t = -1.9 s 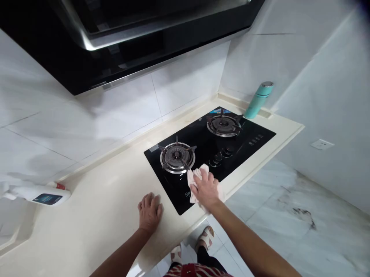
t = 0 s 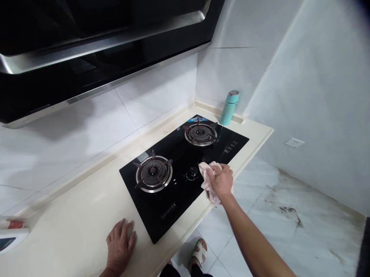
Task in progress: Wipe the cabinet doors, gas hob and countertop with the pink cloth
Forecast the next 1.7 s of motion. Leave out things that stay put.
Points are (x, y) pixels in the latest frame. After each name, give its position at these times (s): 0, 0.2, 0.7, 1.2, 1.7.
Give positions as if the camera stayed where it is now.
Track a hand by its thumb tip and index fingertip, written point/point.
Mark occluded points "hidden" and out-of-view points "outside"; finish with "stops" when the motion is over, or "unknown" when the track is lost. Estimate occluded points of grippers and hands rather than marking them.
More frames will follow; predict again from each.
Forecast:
pink cloth: (212, 180) (208, 178) (207, 184) (207, 188) (229, 168)
right hand: (208, 168)/(210, 168) (200, 169)/(203, 164) (200, 173)/(197, 164) (202, 178)/(202, 169) (227, 159)/(232, 156)

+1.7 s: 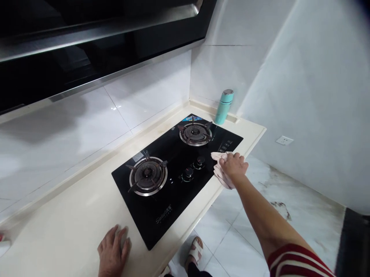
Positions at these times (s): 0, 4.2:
pink cloth: (224, 168) (147, 267)
left hand: (125, 239)/(125, 230) outside/(145, 261)

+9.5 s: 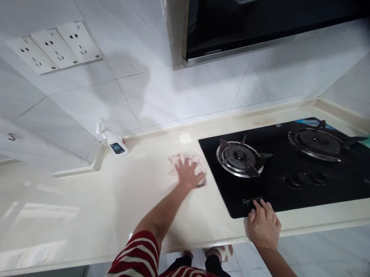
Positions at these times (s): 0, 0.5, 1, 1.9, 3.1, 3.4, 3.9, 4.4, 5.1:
pink cloth: (188, 168) (161, 178) (153, 199) (217, 218) (261, 218) (179, 241) (248, 229) (265, 197) (224, 237)
left hand: (203, 176)/(195, 165) (169, 185)/(164, 176) (163, 206)/(157, 195) (183, 242)/(178, 218) (176, 238)/(174, 224) (172, 236)/(171, 226) (175, 239)/(176, 225) (191, 229)/(190, 218) (187, 225)/(188, 215)
right hand: (252, 211)/(253, 202) (252, 211)/(254, 202) (252, 211)/(254, 201) (215, 219)/(213, 204) (257, 225)/(262, 222) (175, 258)/(171, 247) (263, 241)/(254, 229) (263, 193)/(271, 188) (232, 240)/(228, 237)

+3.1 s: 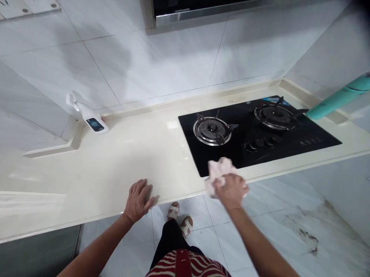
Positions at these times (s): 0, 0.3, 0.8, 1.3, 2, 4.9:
pink cloth: (223, 175) (156, 199) (212, 185) (227, 159) (193, 192) (336, 150)
left hand: (153, 197)/(151, 187) (148, 195)/(148, 188) (152, 197)/(153, 187) (166, 189)/(165, 181) (162, 186)/(164, 178) (228, 171)/(230, 167)
right hand: (218, 180)/(223, 178) (152, 212)/(149, 204) (223, 192)/(217, 184) (226, 156)/(232, 152) (199, 193)/(196, 192) (334, 147)/(337, 151)

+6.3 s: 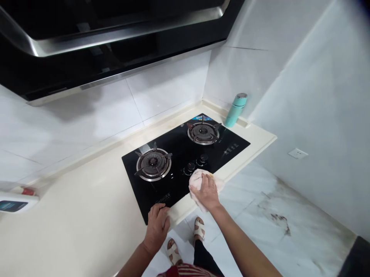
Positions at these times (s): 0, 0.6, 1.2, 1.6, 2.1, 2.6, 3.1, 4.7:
pink cloth: (202, 187) (207, 179) (214, 155) (201, 150) (199, 153) (178, 145) (179, 172) (177, 227)
left hand: (165, 217)/(169, 211) (163, 213)/(166, 208) (163, 215)/(166, 209) (162, 215)/(166, 209) (163, 216)/(166, 209) (163, 217)/(166, 209) (163, 217)/(165, 210) (173, 237)/(167, 210)
right hand: (193, 187)/(203, 175) (202, 183)/(199, 174) (206, 153)/(201, 153) (197, 162)/(195, 165) (204, 167)/(191, 162) (176, 156)/(170, 149) (181, 192)/(171, 182) unknown

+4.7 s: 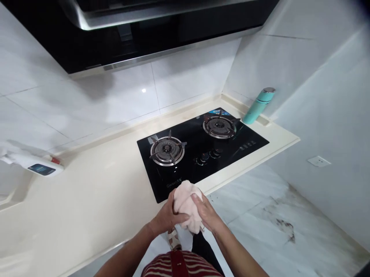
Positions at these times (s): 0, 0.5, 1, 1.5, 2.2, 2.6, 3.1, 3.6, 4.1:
pink cloth: (188, 205) (181, 177) (178, 175) (155, 190) (143, 202) (178, 191) (187, 171) (147, 205) (232, 167)
left hand: (185, 212)/(179, 190) (170, 182)/(168, 170) (185, 178)/(185, 168) (150, 201)/(143, 191) (143, 204)/(135, 194) (174, 185)/(172, 173) (160, 198)/(161, 192) (143, 205)/(145, 200) (152, 209)/(155, 207)

